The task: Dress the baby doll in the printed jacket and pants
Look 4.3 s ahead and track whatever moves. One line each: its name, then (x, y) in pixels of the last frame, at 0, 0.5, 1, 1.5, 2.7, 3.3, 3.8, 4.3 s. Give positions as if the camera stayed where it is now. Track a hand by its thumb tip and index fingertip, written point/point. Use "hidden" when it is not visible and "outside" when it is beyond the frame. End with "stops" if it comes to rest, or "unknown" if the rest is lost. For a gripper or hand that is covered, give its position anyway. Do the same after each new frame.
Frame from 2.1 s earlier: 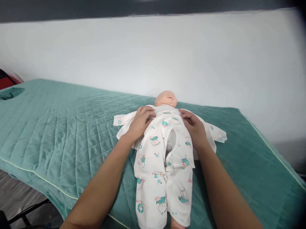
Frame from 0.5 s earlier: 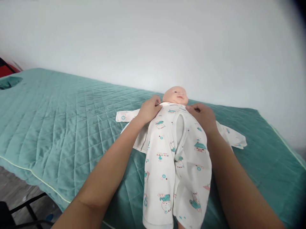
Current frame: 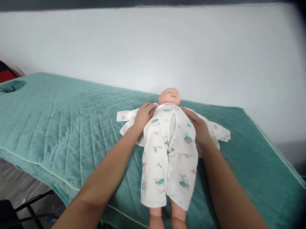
white printed baby pants: (170, 149) (169, 149) (167, 149) (167, 155) (165, 153) (165, 157) (167, 154) (168, 159)
left hand: (154, 109)/(158, 108) (146, 128)/(151, 121) (144, 129)/(148, 128) (143, 128)/(147, 128) (143, 127)/(146, 128) (143, 126)/(146, 123) (143, 127)/(147, 125) (164, 101)/(162, 104)
right hand: (185, 115)/(180, 110) (188, 135)/(188, 124) (184, 214)/(184, 203) outside (164, 210)/(155, 206) outside (194, 176)/(189, 169) (182, 106)/(182, 108)

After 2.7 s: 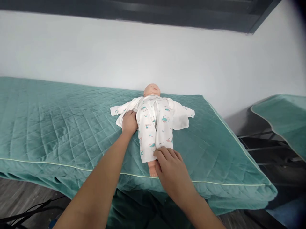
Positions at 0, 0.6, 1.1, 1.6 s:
white printed baby pants: (155, 129) (155, 131) (156, 133) (158, 135)
left hand: (135, 116)/(137, 117) (135, 115)/(137, 113) (135, 116)/(138, 114) (148, 93)/(147, 96)
right hand: (159, 159)/(153, 159) (155, 170)/(152, 177) (173, 134)/(170, 131) (162, 95)/(162, 97)

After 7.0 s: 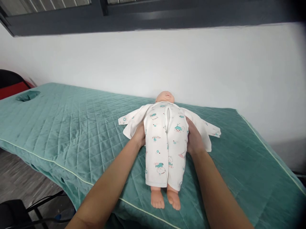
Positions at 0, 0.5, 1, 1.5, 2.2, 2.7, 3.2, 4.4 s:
left hand: (152, 119)/(157, 120) (148, 113)/(157, 116) unknown

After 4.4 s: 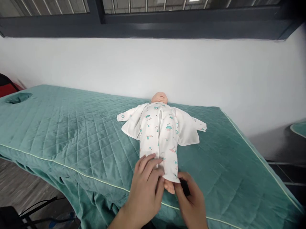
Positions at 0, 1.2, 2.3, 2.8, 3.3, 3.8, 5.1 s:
white printed baby jacket: (160, 113) (160, 113) (160, 113) (160, 114) (160, 117) (159, 116) (161, 124)
left hand: (160, 176)/(166, 173) (148, 179)/(152, 174) (148, 144)/(153, 137) (148, 138)/(151, 135) (128, 128)/(126, 127) (130, 127)/(127, 126) (159, 99)/(161, 99)
right hand: (174, 180)/(173, 179) (173, 189)/(171, 186) (175, 145)/(170, 141) (177, 147)/(172, 148) (194, 136)/(195, 136) (185, 125)/(185, 124) (166, 102)/(165, 106)

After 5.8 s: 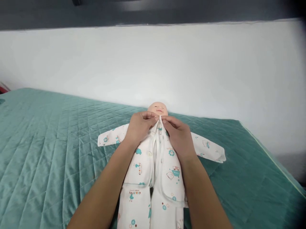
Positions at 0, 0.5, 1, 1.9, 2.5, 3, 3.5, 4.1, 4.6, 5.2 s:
white printed baby jacket: (157, 155) (156, 155) (155, 156) (155, 155) (154, 154) (152, 154) (151, 156) stops
left hand: (160, 117)/(159, 119) (158, 120)/(159, 120) (158, 123)/(160, 118) (150, 126)/(162, 122) (145, 128)/(151, 126) (152, 139)/(152, 141) (156, 139)/(156, 140) (157, 141)/(153, 139) (157, 143)/(154, 139) (153, 143)/(150, 143)
right hand: (164, 120)/(159, 118) (160, 123)/(158, 121) (157, 126)/(158, 123) (168, 129)/(160, 126) (165, 139)/(161, 129) (157, 143)/(161, 145) (160, 140)/(161, 140) (154, 145)/(157, 141) (155, 148)/(155, 141) (155, 152)/(158, 139)

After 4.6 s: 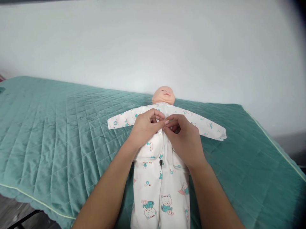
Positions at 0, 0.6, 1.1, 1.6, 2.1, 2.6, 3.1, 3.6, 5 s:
white printed baby jacket: (163, 134) (162, 134) (163, 133) (163, 133) (163, 133) (164, 133) (163, 133) (163, 133) (160, 127)
left hand: (168, 121)/(165, 119) (165, 121)/(161, 122) (164, 137)/(158, 138) (166, 133)/(161, 134) (168, 133)/(163, 132) (164, 136)/(164, 132) (162, 136)/(163, 131) (159, 141)/(162, 134) (117, 123)/(111, 113)
right hand: (166, 126)/(166, 121) (166, 129)/(169, 119) (165, 133)/(179, 146) (164, 125)/(169, 142) (169, 122)/(169, 133) (168, 124)/(169, 134) (163, 135)/(166, 134) (166, 139)/(165, 137) (176, 178)/(182, 147)

